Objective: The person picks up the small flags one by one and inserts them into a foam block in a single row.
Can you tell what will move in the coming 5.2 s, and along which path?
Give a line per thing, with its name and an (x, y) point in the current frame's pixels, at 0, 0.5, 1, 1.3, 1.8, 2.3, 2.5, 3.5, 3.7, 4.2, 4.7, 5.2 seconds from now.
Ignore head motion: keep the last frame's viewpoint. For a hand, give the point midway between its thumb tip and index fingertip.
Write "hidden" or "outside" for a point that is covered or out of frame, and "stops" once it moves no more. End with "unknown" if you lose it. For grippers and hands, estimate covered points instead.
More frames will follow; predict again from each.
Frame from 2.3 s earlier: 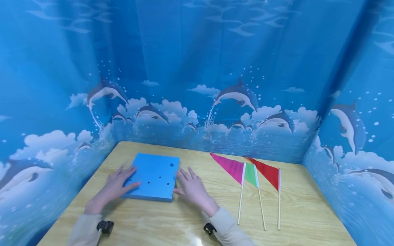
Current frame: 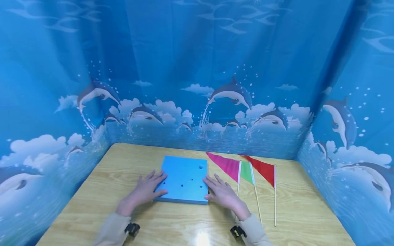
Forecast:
blue foam block: (183, 180) (192, 181) (199, 184) stops
pink flag on a stick: (230, 167) (230, 167) (230, 167) (230, 167) (230, 167) (230, 167) (230, 167) (227, 163) (231, 161) (233, 152) (231, 147) (210, 134)
left hand: (166, 183) (175, 185) (182, 189) (183, 191) stops
right hand: (203, 188) (213, 190) unknown

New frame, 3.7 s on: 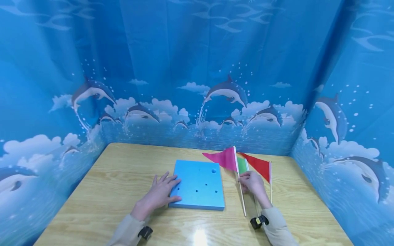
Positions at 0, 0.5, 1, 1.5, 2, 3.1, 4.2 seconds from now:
pink flag on a stick: (227, 159) (229, 150) (228, 145) (207, 132) (181, 134) (176, 142) (177, 142)
right hand: (239, 179) (238, 171) (232, 165) (207, 154) (183, 156) (178, 162) (187, 160)

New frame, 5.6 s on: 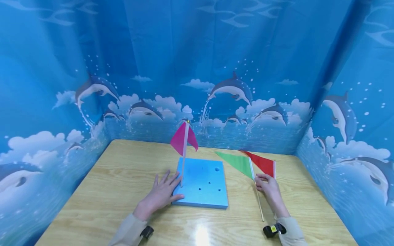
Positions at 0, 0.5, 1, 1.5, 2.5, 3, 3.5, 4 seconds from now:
green flag on a stick: (242, 163) (242, 163) (243, 163) (246, 152) (218, 131) (205, 134) (200, 137) (198, 142)
right hand: (256, 178) (256, 188) (257, 187) (254, 178) (217, 156) (204, 158) (201, 162) (200, 166)

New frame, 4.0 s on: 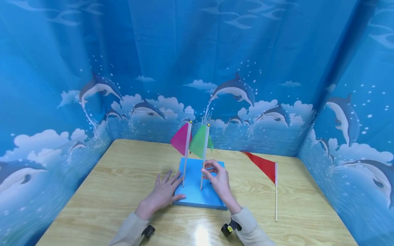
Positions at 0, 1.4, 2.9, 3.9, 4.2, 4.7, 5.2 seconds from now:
red flag on a stick: (267, 167) (267, 167) (259, 166) (254, 154) (250, 143) (238, 131) (226, 139)
right hand: (202, 167) (248, 163) (277, 197) (267, 183) (257, 175) (237, 164) (224, 169)

